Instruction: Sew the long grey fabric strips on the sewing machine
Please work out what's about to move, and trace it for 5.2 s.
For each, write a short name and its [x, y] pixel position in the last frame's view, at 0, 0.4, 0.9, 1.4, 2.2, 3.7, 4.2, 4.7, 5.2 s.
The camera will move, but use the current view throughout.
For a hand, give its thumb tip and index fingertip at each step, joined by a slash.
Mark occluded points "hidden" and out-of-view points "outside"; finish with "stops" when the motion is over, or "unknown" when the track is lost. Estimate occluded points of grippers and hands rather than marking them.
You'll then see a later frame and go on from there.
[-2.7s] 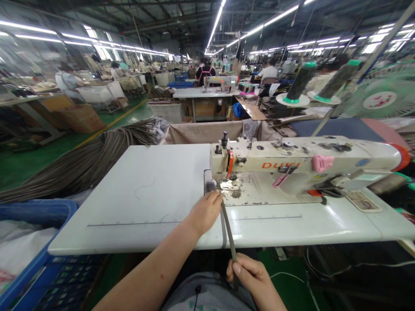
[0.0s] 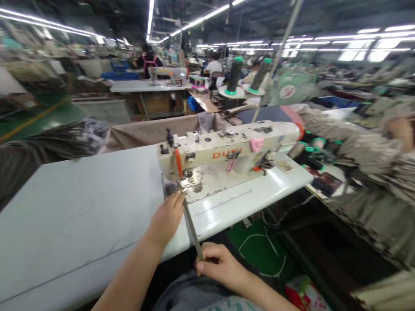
long grey fabric strip: [193, 229] [190, 223] [191, 221] [193, 224] [194, 227] [194, 226] [195, 224] [194, 224] [190, 217]
right hand: [195, 267]/[200, 275] [194, 255]/[190, 256] [195, 245]/[192, 251] [197, 250]/[197, 267] [197, 262]/[201, 280] [197, 256]/[200, 274] [198, 255]/[201, 273] [194, 257]/[194, 260] [194, 237]/[189, 234]

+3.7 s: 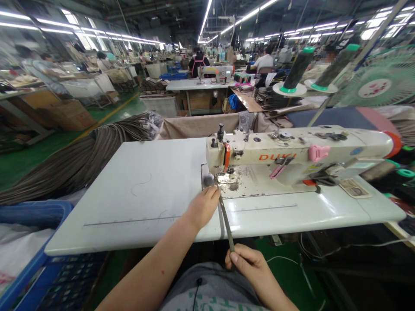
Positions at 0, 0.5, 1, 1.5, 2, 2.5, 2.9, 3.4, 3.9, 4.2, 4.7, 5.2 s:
long grey fabric strip: [226, 222] [227, 220] [226, 221] [223, 213] [228, 214] [226, 219] [226, 220] [225, 224] [225, 220] [225, 219] [227, 224] [226, 223]
right hand: [229, 251]/[230, 270] [230, 250]/[229, 269] [225, 251]/[224, 254] [226, 232]/[221, 228] [239, 235]/[233, 227] [229, 243]/[227, 261] [228, 248]/[229, 268] [229, 257]/[229, 274] [234, 249]/[224, 252] [237, 253]/[227, 261] [233, 251]/[228, 264] [230, 250]/[228, 267]

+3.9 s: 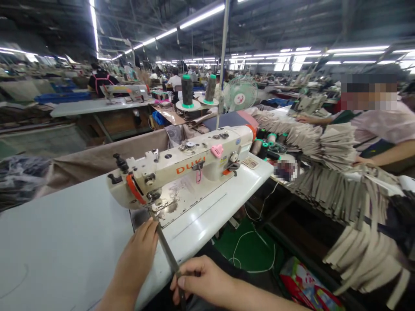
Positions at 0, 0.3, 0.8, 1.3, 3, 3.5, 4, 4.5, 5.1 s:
long grey fabric strip: [167, 250] [167, 249] [170, 253] [170, 252] [170, 232] [170, 232] [170, 247] stops
left hand: [153, 237]/[160, 228] [153, 237]/[161, 226] [155, 230]/[160, 220] [156, 228]/[159, 218] [161, 228]/[165, 218] [159, 229]/[165, 217] [157, 227]/[160, 217] [156, 227]/[159, 217] [155, 229]/[159, 222]
right hand: [175, 282]/[170, 292] [180, 283]/[176, 300] [176, 284]/[178, 301] [175, 284]/[180, 305] unknown

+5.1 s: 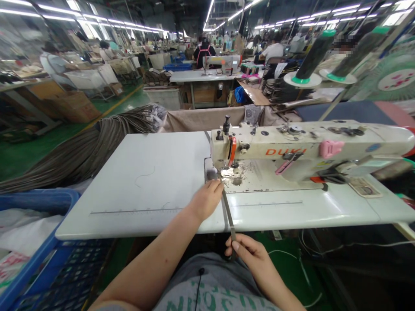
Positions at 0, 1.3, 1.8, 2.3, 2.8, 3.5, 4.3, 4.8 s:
right hand: [231, 241]/[228, 247] [232, 243]/[230, 260] [230, 250]/[232, 267] [229, 242]/[226, 248] [230, 245]/[230, 262] [232, 246]/[232, 265] [227, 240]/[224, 246] [230, 245]/[229, 261]

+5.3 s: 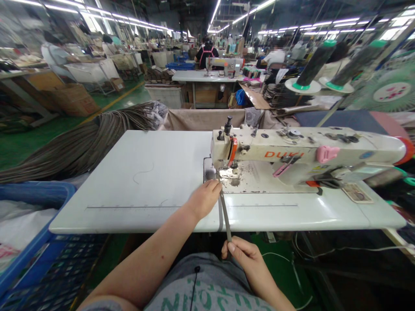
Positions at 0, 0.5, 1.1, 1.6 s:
right hand: [227, 242]/[225, 259] [228, 243]/[226, 260] [224, 238]/[221, 243] [226, 240]/[223, 253]

